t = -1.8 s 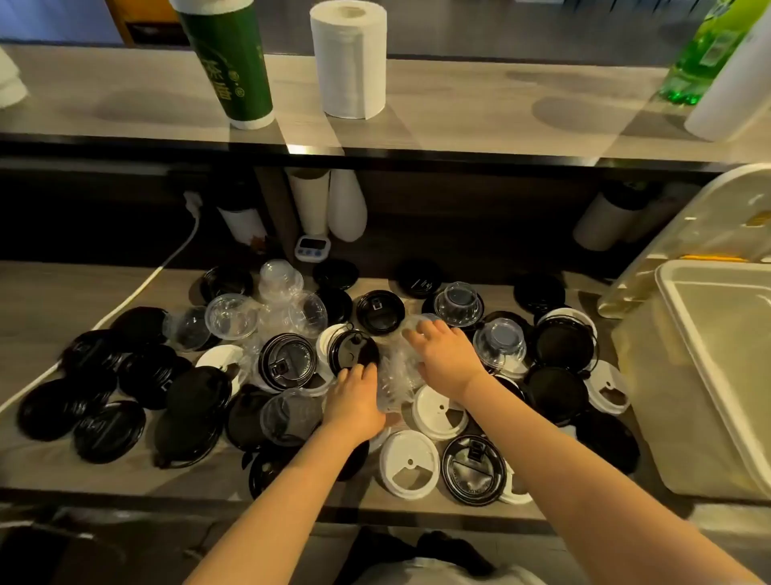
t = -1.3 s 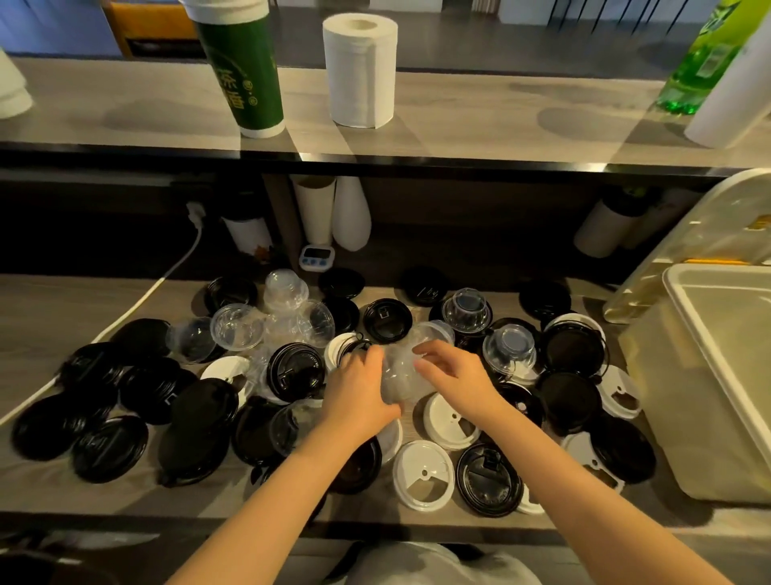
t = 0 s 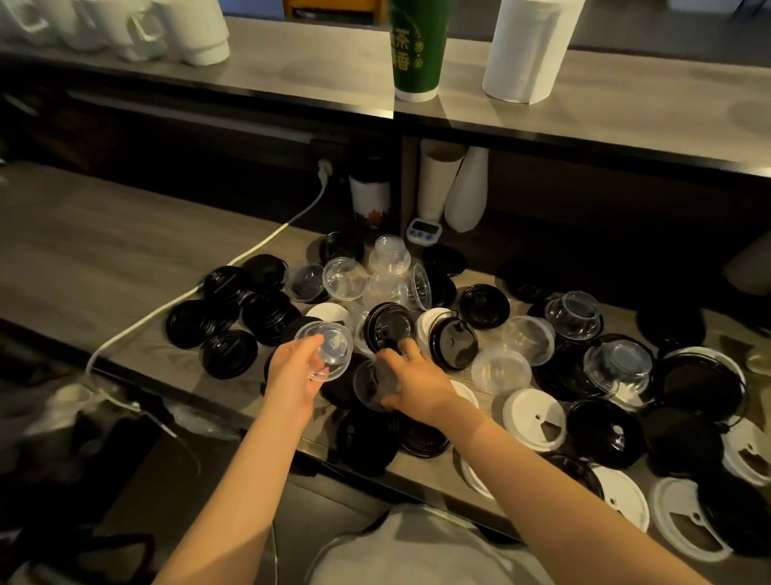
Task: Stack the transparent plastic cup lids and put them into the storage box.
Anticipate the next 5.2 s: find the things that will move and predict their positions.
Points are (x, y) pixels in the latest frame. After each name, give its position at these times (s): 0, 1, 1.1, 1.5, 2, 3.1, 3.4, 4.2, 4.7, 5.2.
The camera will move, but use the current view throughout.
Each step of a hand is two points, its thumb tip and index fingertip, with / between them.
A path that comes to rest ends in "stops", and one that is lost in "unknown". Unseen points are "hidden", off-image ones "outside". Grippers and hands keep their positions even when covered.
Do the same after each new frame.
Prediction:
clear plastic dome lid: (323, 350) (433, 354) (438, 353) (417, 345) (438, 355) (531, 353) (632, 373) outside outside outside
clear plastic dome lid: (376, 384) (442, 352) (447, 350) (422, 343) (441, 354) hidden hidden hidden hidden hidden
clear plastic dome lid: (500, 370) (495, 369) (494, 369) (492, 369) (498, 354) (534, 347) (626, 369) outside outside outside
left hand: (322, 342)/(319, 345) (424, 330)/(436, 339) (426, 327)/(435, 333) (404, 327)/(412, 327) (432, 336)/(435, 334) (491, 307)/(539, 327) (604, 333)/(616, 341) outside outside outside
right hand: (385, 401)/(379, 354) (424, 375)/(438, 323) (436, 379)/(451, 322) (507, 361)/(500, 337) (517, 344)/(529, 344) (519, 381)/(556, 330) (602, 403)/(665, 348) outside outside outside

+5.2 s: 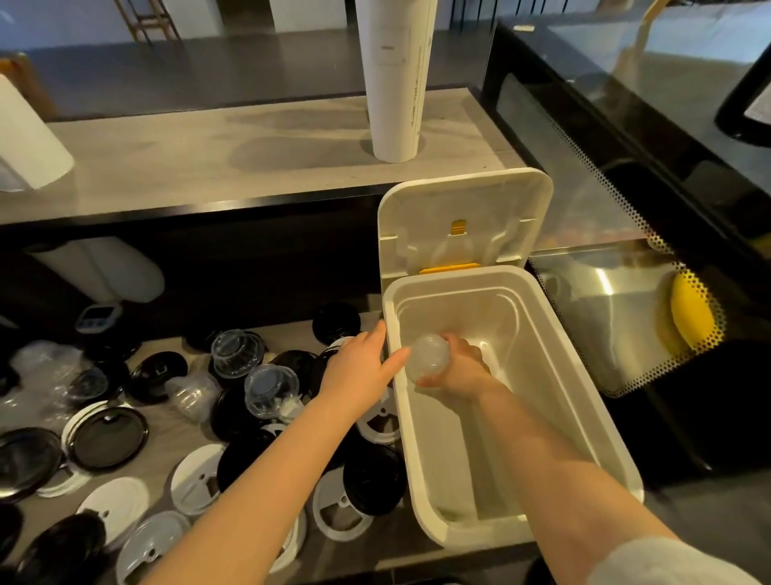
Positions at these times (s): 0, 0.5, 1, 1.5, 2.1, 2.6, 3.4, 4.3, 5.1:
clear plastic dome lid: (272, 391) (272, 391) (272, 391) (264, 388) (262, 360) (405, 309) (430, 358) (434, 369) hidden
clear plastic dome lid: (236, 352) (236, 352) (236, 352) (237, 351) (233, 344) (301, 316) (377, 313) (438, 337) (433, 363)
left hand: (408, 345)/(391, 318) (390, 348)/(370, 309) (225, 383)/(219, 351) (226, 365)/(220, 317) (234, 355)/(226, 323) (314, 334)/(288, 292) (396, 327)/(369, 272) (408, 342)/(386, 303) (407, 358)/(391, 326)
right hand: (410, 384)/(437, 338) (427, 364)/(442, 321) (280, 378)/(284, 344) (259, 403)/(266, 355) (250, 381)/(271, 334) (394, 329)/(426, 286) (423, 367)/(440, 327) (438, 323)/(452, 318) (443, 340)/(444, 341)

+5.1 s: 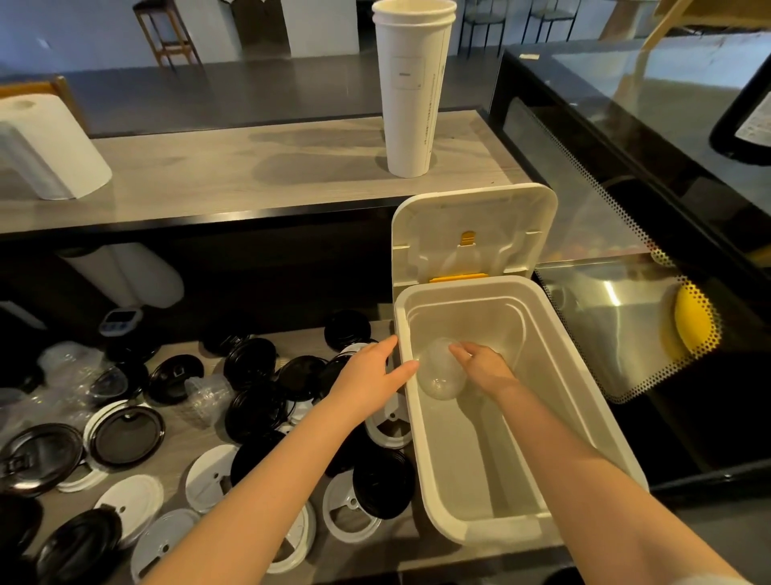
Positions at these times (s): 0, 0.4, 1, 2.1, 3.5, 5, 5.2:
clear plastic dome lid: (210, 397) (210, 397) (203, 396) (125, 405) (177, 371) (87, 391) (12, 396)
clear plastic dome lid: (106, 384) (106, 384) (106, 384) (106, 384) (115, 358) (103, 389) (37, 392)
left hand: (417, 360)/(402, 331) (356, 350)/(341, 319) (198, 397)/(179, 367) (107, 436)/(94, 384) (104, 379)/(85, 342) (52, 390)/(65, 383) outside
right hand: (451, 346)/(452, 348) (426, 325)/(430, 305) (251, 393)/(258, 374) (108, 392)/(124, 384) (148, 362)/(183, 335) (78, 375)/(94, 351) (55, 376)/(64, 367)

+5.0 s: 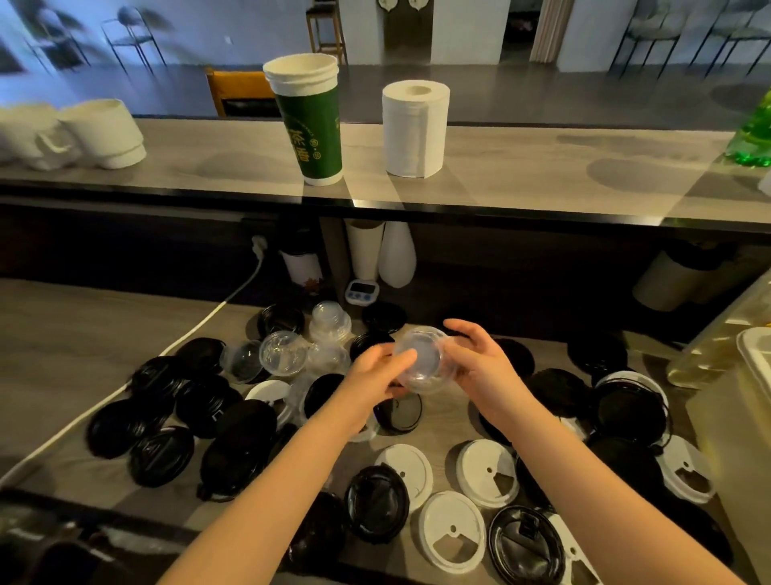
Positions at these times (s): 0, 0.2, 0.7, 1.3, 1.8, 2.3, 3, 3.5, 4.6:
clear plastic dome lid: (425, 359) (355, 346) (236, 351) (270, 348) (414, 343) (678, 344) (754, 356) outside outside
clear plastic dome lid: (422, 359) (352, 345) (228, 349) (263, 348) (421, 343) (738, 345) outside outside outside
clear plastic dome lid: (323, 362) (316, 361) (300, 360) (320, 349) (505, 358) outside outside outside outside
left hand: (413, 352)/(412, 348) (345, 342)/(339, 338) (234, 345)/(219, 345) (262, 343)/(246, 343) (409, 334)/(395, 333) (677, 329)/(651, 327) (769, 339)/(721, 336) outside/(762, 335) outside/(752, 361)
right hand: (438, 344)/(439, 324) (394, 338)/(391, 330) (278, 414)/(289, 365) (309, 363)/(325, 326) (491, 361)/(504, 321) outside (757, 421)/(762, 379) (764, 430)/outside outside

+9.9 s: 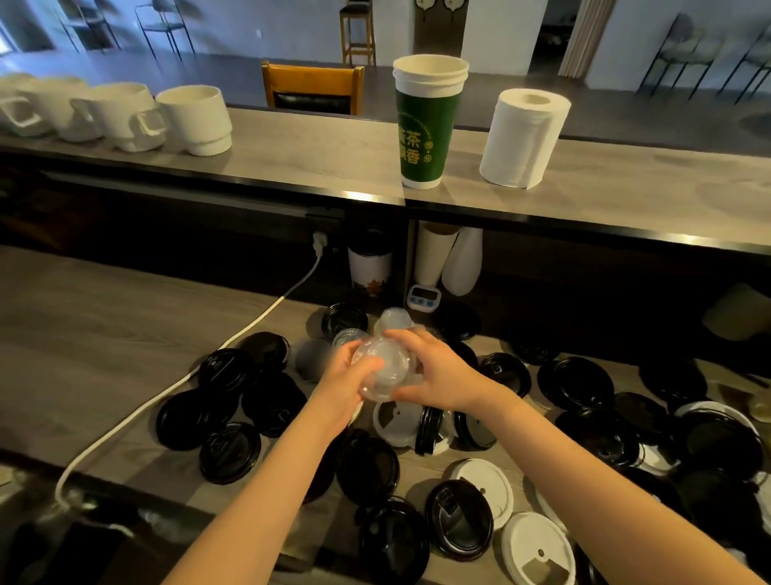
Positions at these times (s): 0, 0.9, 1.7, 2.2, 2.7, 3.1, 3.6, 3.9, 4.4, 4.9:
clear plastic dome lid: (382, 368) (254, 368) (341, 349) (524, 383) outside outside outside outside outside hidden
clear plastic dome lid: (384, 365) (254, 368) (341, 348) hidden hidden hidden hidden hidden hidden hidden
clear plastic dome lid: (312, 359) (300, 359) (355, 331) (534, 380) outside outside outside outside outside hidden
left hand: (382, 361)/(376, 342) (258, 356)/(230, 353) (313, 325)/(323, 330) (527, 366)/(506, 346) outside outside outside outside outside outside
right hand: (383, 393)/(382, 330) (302, 372)/(291, 336) (351, 343)/(355, 305) (520, 405)/(534, 336) outside outside outside outside outside outside

